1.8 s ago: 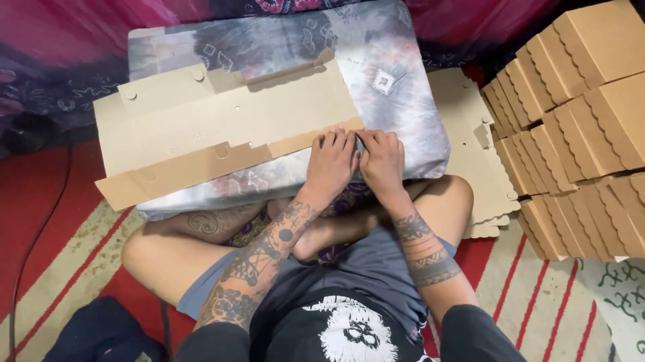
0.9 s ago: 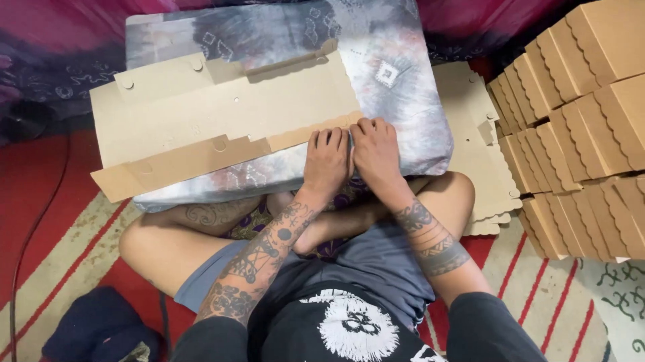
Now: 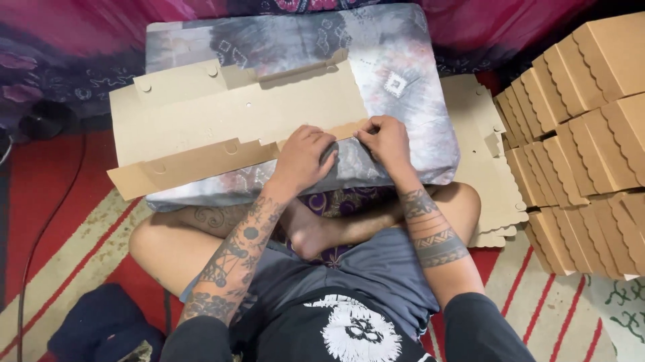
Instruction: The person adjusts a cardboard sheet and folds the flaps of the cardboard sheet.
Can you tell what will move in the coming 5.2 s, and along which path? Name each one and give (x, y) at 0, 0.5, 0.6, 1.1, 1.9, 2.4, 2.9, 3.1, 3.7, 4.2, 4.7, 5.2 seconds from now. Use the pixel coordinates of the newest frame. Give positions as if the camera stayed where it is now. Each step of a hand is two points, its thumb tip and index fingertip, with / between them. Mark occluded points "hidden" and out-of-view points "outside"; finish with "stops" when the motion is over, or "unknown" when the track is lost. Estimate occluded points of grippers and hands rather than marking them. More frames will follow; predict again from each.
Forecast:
left hand: (335, 153)/(335, 141) (355, 157)/(347, 135) (352, 159)/(345, 136) (348, 162)/(339, 137) (349, 160)/(334, 139) (349, 159)/(334, 141) (349, 159)/(335, 142) (350, 159)/(335, 142) (348, 158)/(332, 142) (343, 156)/(330, 146) (329, 157)/(329, 142) (331, 155)/(326, 144)
right hand: (356, 135)/(361, 135) (350, 133)/(357, 134) (351, 132)/(355, 135) (346, 134)/(352, 130) (346, 134)/(351, 135) (344, 135)/(349, 134) (344, 135)/(348, 132) stops

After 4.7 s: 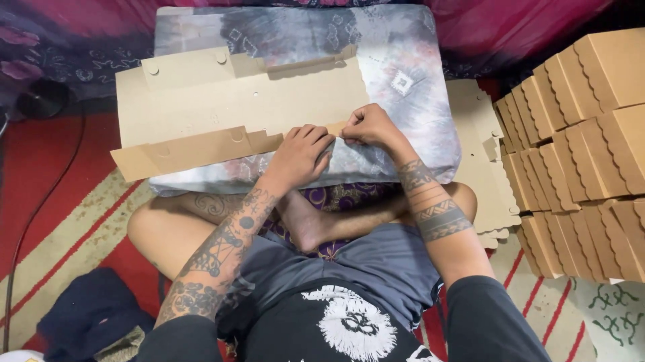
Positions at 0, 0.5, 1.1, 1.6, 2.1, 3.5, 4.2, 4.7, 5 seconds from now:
left hand: (331, 155)/(332, 140) (332, 153)/(328, 142) (333, 151)/(327, 140) (334, 152)/(328, 141) (334, 151)/(327, 140) (325, 170)/(315, 136) (325, 170)/(314, 137) (325, 170)/(313, 136) (326, 171)/(306, 133)
right hand: (342, 136)/(346, 135) (341, 133)/(347, 133) (341, 128)/(346, 130) (337, 136)/(343, 135) (332, 134)/(340, 133) (328, 135)/(332, 134) (321, 135)/(329, 132) stops

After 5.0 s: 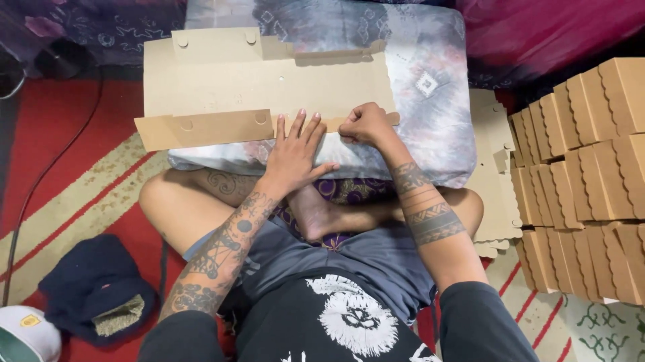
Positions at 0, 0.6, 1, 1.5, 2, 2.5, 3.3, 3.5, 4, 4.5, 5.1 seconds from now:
flat die-cut cardboard box sheet: (268, 88) (281, 87) stops
left hand: (342, 167)/(326, 127) (347, 174)/(334, 133) (346, 171)/(334, 131) (345, 171)/(338, 134) (344, 174)/(338, 136) (337, 166)/(332, 137) (332, 170)/(331, 145) (320, 167)/(316, 137) (328, 172)/(320, 139) (325, 172)/(316, 140) (315, 161)/(304, 130)
right hand: (338, 132)/(346, 131) (346, 135)/(354, 136) (348, 136)/(355, 135) (344, 135)/(354, 138) (342, 138)/(350, 138) (337, 137)/(348, 139) (336, 139)/(344, 139) (336, 140)/(343, 140) (322, 139)/(332, 139) stops

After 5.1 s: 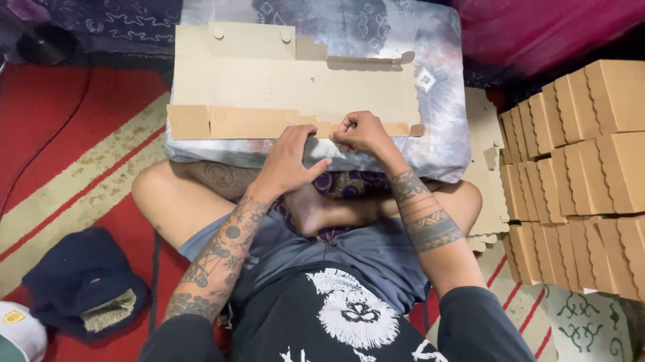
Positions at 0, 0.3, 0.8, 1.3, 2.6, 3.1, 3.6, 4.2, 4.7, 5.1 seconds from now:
flat die-cut cardboard box sheet: (297, 87) (298, 89) (305, 86) (305, 87) (312, 90) (314, 90) (316, 91) (317, 91) (323, 91) (324, 89)
left hand: (327, 163)/(316, 132) (326, 164)/(317, 137) (317, 157)/(317, 145) (318, 160)/(315, 147) (326, 169)/(325, 142) (326, 169)/(326, 143) (318, 164)/(317, 141) (318, 166)/(314, 144) (328, 167)/(323, 144) (317, 164)/(314, 141)

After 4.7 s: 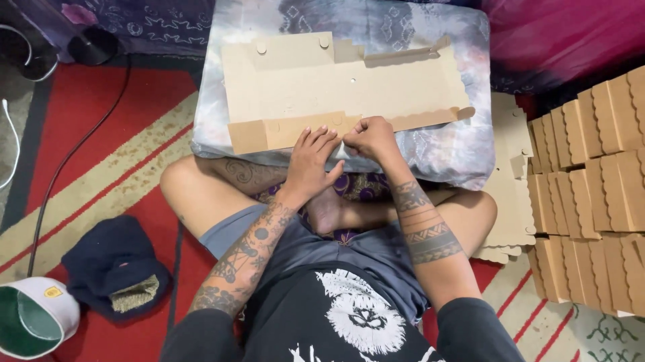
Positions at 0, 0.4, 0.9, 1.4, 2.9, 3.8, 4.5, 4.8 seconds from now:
flat die-cut cardboard box sheet: (342, 89) (343, 87) (348, 85) (360, 86) (367, 81) (365, 79) (361, 82) (358, 81)
left hand: (343, 165)/(340, 141) (333, 161)/(331, 138) (308, 152)/(293, 126) (343, 157)/(330, 126) (317, 152)/(299, 118) (334, 168)/(333, 133) (304, 144)/(302, 116) (304, 139)/(307, 119)
right hand: (343, 139)/(352, 141) (349, 140)/(354, 140) (353, 140)/(359, 140) (356, 140)/(362, 140) (350, 137)/(356, 139) (340, 135)/(346, 134) (338, 135)/(342, 135) (333, 137)/(342, 137)

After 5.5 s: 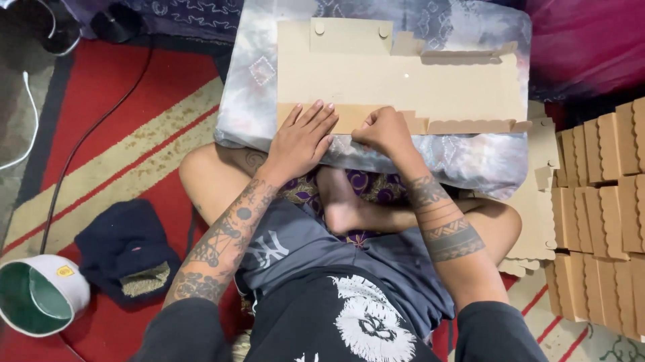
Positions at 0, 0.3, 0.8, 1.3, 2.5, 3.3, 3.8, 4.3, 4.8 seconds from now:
left hand: (333, 138)/(338, 116) (331, 138)/(335, 116) (333, 138)/(337, 115) (334, 138)/(337, 116) (336, 163)/(336, 130) (310, 129)/(310, 124) (311, 133)/(311, 130) (306, 131)/(310, 118) (308, 136)/(297, 106)
right hand: (348, 135)/(362, 138) (355, 135)/(360, 137) (354, 134)/(358, 137) (350, 135)/(357, 140) (341, 132)/(350, 136) (332, 133)/(346, 141) (325, 137)/(336, 140) (312, 138)/(321, 141) (311, 135)/(320, 138)

